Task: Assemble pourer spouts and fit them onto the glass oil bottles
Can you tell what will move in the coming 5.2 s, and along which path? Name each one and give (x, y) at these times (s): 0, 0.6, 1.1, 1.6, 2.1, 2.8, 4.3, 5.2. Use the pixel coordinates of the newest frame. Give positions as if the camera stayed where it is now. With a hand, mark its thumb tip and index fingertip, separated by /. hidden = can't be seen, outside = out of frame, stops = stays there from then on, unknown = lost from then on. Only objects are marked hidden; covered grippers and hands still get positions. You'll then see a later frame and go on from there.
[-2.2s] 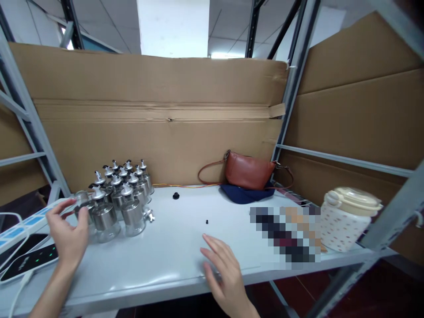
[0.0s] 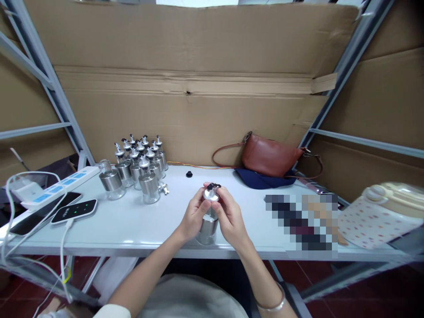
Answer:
glass oil bottle with steel sleeve: (207, 226) (207, 228) (193, 219) (143, 203) (131, 184) stops
steel pourer spout: (211, 193) (210, 186) (225, 189) (205, 208) (202, 213) (207, 214) (201, 220) (200, 219)
black spout flip lever: (215, 185) (214, 176) (228, 181) (203, 201) (197, 207) (202, 207) hidden hidden
black rubber stopper: hidden hidden (222, 196) (214, 208) (208, 219) (212, 221) (204, 224) (203, 223)
left hand: (210, 199)/(218, 191) (210, 196)/(218, 189) (193, 192)/(199, 188) (148, 188)/(136, 172) (153, 188)/(130, 169) (205, 212)/(206, 208) (203, 209)/(197, 214) (203, 206)/(194, 219)
right hand: (213, 201)/(206, 189) (213, 189)/(206, 186) (229, 191)/(217, 190) (203, 211)/(200, 210) (200, 216)/(197, 213) (202, 217)/(203, 214) (194, 223)/(198, 222) (194, 221)/(199, 223)

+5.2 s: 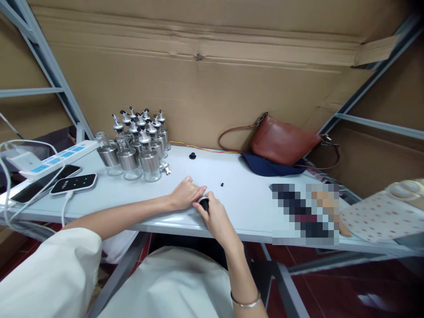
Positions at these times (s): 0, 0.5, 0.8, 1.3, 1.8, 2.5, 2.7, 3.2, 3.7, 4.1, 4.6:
steel pourer spout: (202, 201) (207, 198) (204, 199) (220, 196) (222, 194) (219, 196) (219, 195) (222, 191) (216, 191) (206, 200) (211, 198)
black spout flip lever: hidden (204, 189) (201, 191) (220, 187) (221, 185) (218, 186) (217, 186) (226, 183) (221, 183) (213, 194) hidden
black rubber stopper: (205, 204) (210, 206) (207, 207) (224, 204) (225, 204) (223, 204) (222, 204) (216, 199) (211, 195) (202, 201) (207, 200)
bare steel spout body: (166, 169) (165, 167) (170, 170) (183, 178) stops
left hand: (206, 188)/(195, 200) (188, 169)/(185, 163) (195, 181)/(195, 174) (226, 187)/(226, 185) (203, 158)/(209, 156) (195, 174)/(188, 170) (193, 176)/(188, 173) (219, 208)/(219, 193) (216, 203)/(218, 192) (217, 216)/(211, 211) (221, 209)/(210, 212)
right hand: (195, 202)/(201, 204) (202, 202)/(203, 200) (200, 203)/(201, 201) (214, 196)/(215, 197) (215, 197)/(216, 198) (213, 196)/(215, 198) (212, 197)/(214, 198) (215, 191)/(221, 192) (219, 193)/(217, 194) (210, 196)/(208, 187) (221, 194)/(212, 199)

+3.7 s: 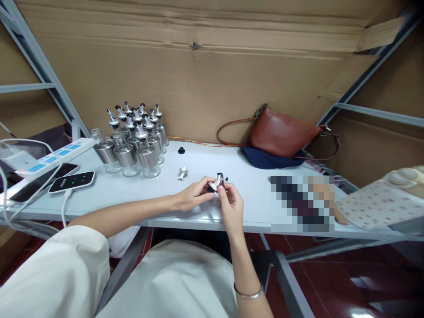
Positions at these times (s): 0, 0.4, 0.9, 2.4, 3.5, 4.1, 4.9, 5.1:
steel pourer spout: (215, 185) (206, 194) (211, 192) (205, 175) (205, 176) (200, 171) stops
black spout flip lever: (221, 177) (213, 188) hidden (223, 156) stops
small black spout tip: hidden hidden hidden (207, 168) (207, 170) (213, 162) (226, 172) (226, 175)
black rubber stopper: (211, 189) (202, 195) (207, 194) (200, 181) (203, 185) (201, 182) (198, 178) (198, 178)
left hand: (215, 197)/(217, 186) (217, 210)/(210, 204) (220, 202)/(210, 206) (213, 179)/(209, 180) (212, 174)/(210, 181) (207, 171)/(206, 175) (204, 168)/(203, 173) (205, 168)/(203, 173)
right hand: (218, 187)/(216, 187) (210, 190)/(208, 181) (220, 187)/(211, 193) (228, 151)/(225, 152) (204, 166)/(211, 179) (212, 157)/(221, 167) (225, 174)/(227, 173) (225, 175)/(227, 177)

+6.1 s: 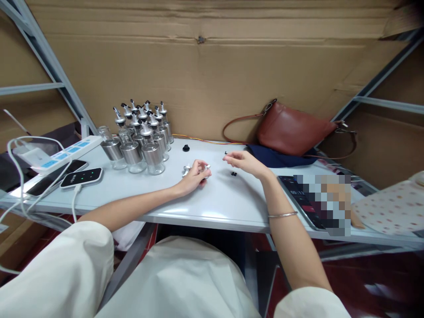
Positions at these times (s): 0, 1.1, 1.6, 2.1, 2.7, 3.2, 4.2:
steel pourer spout: (205, 168) (217, 158) (218, 164) (218, 163) (214, 155) (208, 149) (215, 148)
black rubber stopper: hidden (213, 155) (212, 163) (212, 162) (209, 155) (203, 150) (209, 146)
left hand: (212, 169)/(206, 167) (213, 158)/(214, 157) (212, 166)/(213, 166) (213, 162)/(209, 167) (209, 149)/(208, 161) (205, 142)/(203, 154) (208, 146)/(208, 145)
right hand: (223, 159)/(225, 164) (214, 162)/(218, 169) (217, 161)/(223, 170) (216, 162)/(220, 168) (214, 155)/(215, 163) (209, 152)/(208, 151) (215, 144)/(215, 154)

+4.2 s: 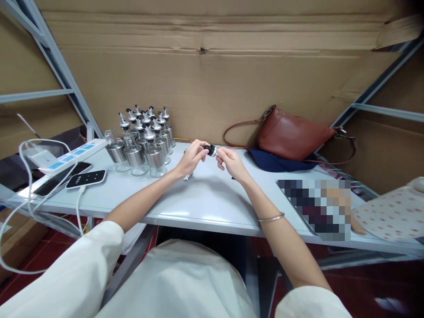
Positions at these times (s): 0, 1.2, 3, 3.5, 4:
steel pourer spout: (216, 152) (218, 152) (198, 174) stops
black rubber stopper: (210, 150) (187, 154) stops
glass oil bottle with steel sleeve: (156, 158) (156, 158) (154, 160) (158, 183) (209, 206)
steel pourer spout: (150, 133) (150, 133) (148, 135) (154, 154) (218, 175)
left hand: (209, 150)/(209, 150) (184, 155)/(188, 152) (154, 141)/(147, 133) (162, 161)/(159, 155) (222, 186)/(222, 176)

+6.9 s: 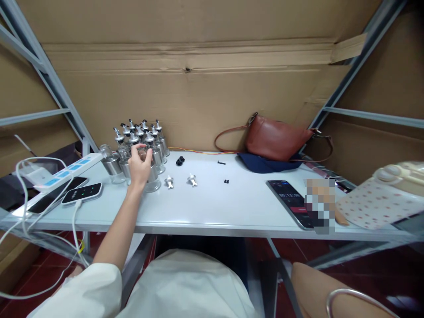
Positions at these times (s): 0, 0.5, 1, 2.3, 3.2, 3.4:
steel pourer spout: hidden hidden (230, 161) (208, 165) (199, 172) (199, 172)
left hand: (151, 150)/(146, 146) (152, 147)/(154, 146) (198, 167)/(198, 172) (192, 183)/(191, 184) (205, 177)/(203, 177) (205, 178)/(202, 176)

